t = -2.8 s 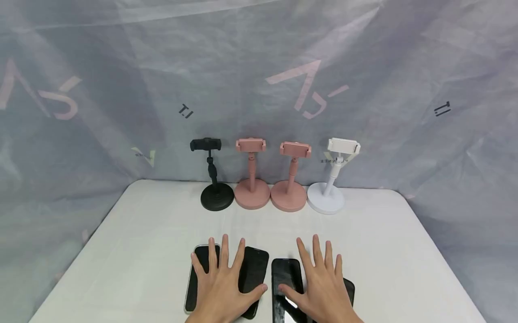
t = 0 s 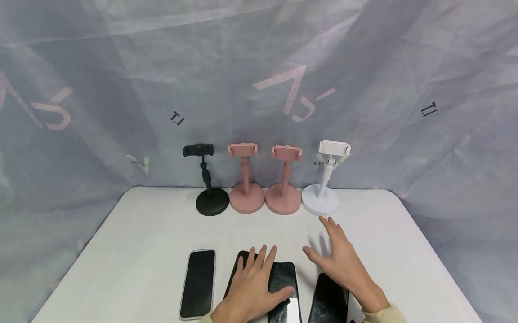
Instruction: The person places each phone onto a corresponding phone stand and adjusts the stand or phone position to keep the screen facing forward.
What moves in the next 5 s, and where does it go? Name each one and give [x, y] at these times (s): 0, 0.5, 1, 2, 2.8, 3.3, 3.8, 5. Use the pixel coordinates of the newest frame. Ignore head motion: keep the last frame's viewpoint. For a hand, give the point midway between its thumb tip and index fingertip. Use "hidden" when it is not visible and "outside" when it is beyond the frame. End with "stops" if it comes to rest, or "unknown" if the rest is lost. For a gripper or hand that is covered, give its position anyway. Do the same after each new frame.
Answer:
white phone stand: [326, 177] [326, 177] [326, 177] [326, 177] [325, 176] [325, 176] [327, 178] [333, 207]
left hand: [285, 265] [297, 265] [306, 254] [320, 231] [322, 214] [322, 212] [323, 212] [327, 239]
right hand: [314, 231] [326, 211] [330, 198] [333, 180] [331, 167] [325, 170] [327, 172] [332, 201]

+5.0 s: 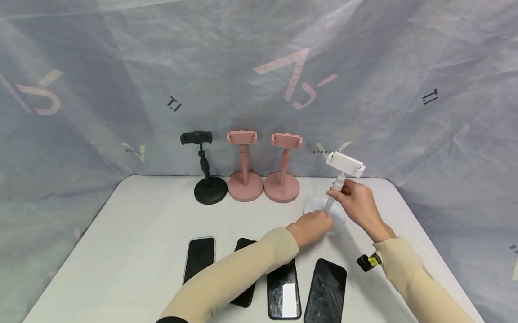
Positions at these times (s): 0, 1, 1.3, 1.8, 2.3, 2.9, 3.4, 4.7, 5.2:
white phone stand: [333, 196] [339, 209] stops
left hand: [326, 228] [331, 243] [330, 245] [330, 246] [330, 250] [324, 255] [296, 233] [307, 295] [315, 305]
right hand: [331, 190] [338, 203] [339, 204] [338, 206] [338, 207] [336, 218] [323, 214] [324, 260] [332, 268]

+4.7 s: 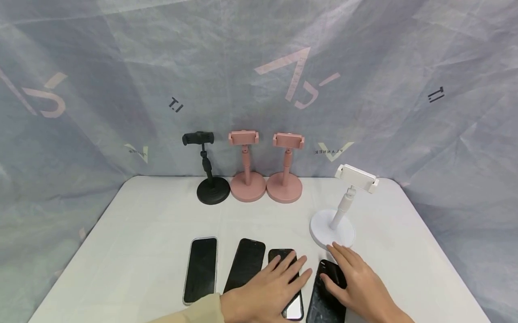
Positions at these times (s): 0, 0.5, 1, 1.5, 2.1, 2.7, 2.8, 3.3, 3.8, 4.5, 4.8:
large black smartphone: [326, 295] [328, 292] [329, 291] [330, 284] [341, 243] [346, 205] [346, 197] [357, 184] [360, 177] stops
left hand: [308, 297] [316, 307] [317, 305] [320, 284] [330, 258] [333, 222] [334, 216] [339, 199] [337, 192] [338, 183] [342, 170]
right hand: [326, 261] [335, 269] [336, 266] [340, 250] [358, 220] [345, 223] [346, 223] [352, 210] [356, 201] stops

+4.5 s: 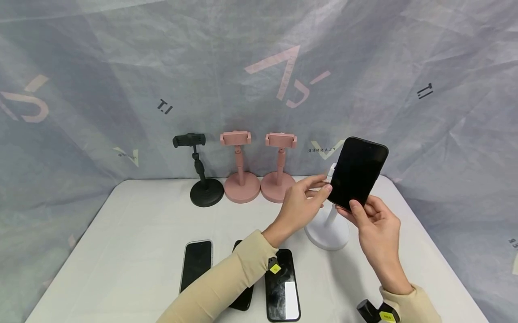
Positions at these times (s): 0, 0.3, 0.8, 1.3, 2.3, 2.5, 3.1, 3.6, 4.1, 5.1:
left hand: [331, 182] [336, 168] [347, 167] [346, 168] [347, 168] [346, 168] [346, 167] [345, 167] [347, 169] [342, 170]
right hand: [352, 199] [352, 199] [351, 199] [351, 200] [370, 185] [369, 181] [372, 184] stops

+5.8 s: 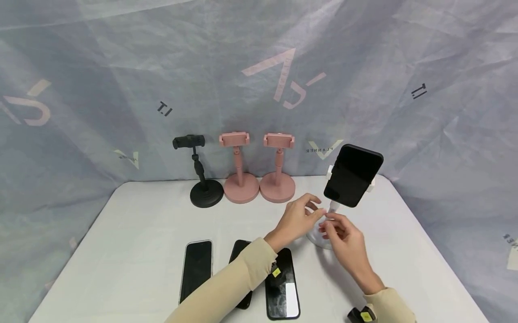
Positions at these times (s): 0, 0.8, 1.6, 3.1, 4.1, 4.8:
pink phone stand: [278, 167] [278, 167] [278, 167] [279, 164] [279, 177] [280, 194]
left hand: [324, 206] [275, 213] [278, 211] [280, 200] [279, 211] [282, 227]
right hand: [327, 220] [296, 210] [286, 179] [276, 157] [277, 170] [278, 185]

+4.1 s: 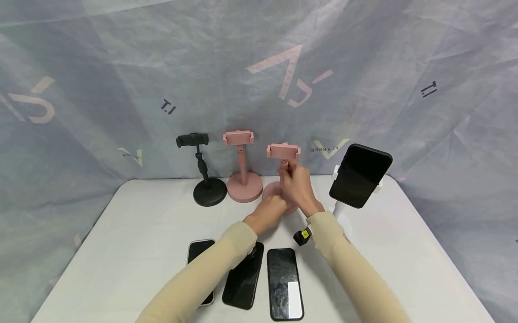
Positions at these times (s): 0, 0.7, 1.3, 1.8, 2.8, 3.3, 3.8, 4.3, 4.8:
pink phone stand: [283, 177] [284, 193] [285, 205] stops
black smartphone with scratched screen: [285, 284] [285, 284] [285, 284] [285, 284] [285, 284] [284, 284] [284, 283] [282, 271] [285, 242]
left hand: [283, 211] [286, 227] [291, 240] [293, 249] [283, 287] [279, 305] [277, 310] [268, 289] [273, 261]
right hand: [282, 169] [283, 185] [284, 194] [288, 200] [295, 238] [292, 254] [289, 252] [288, 239] [298, 216]

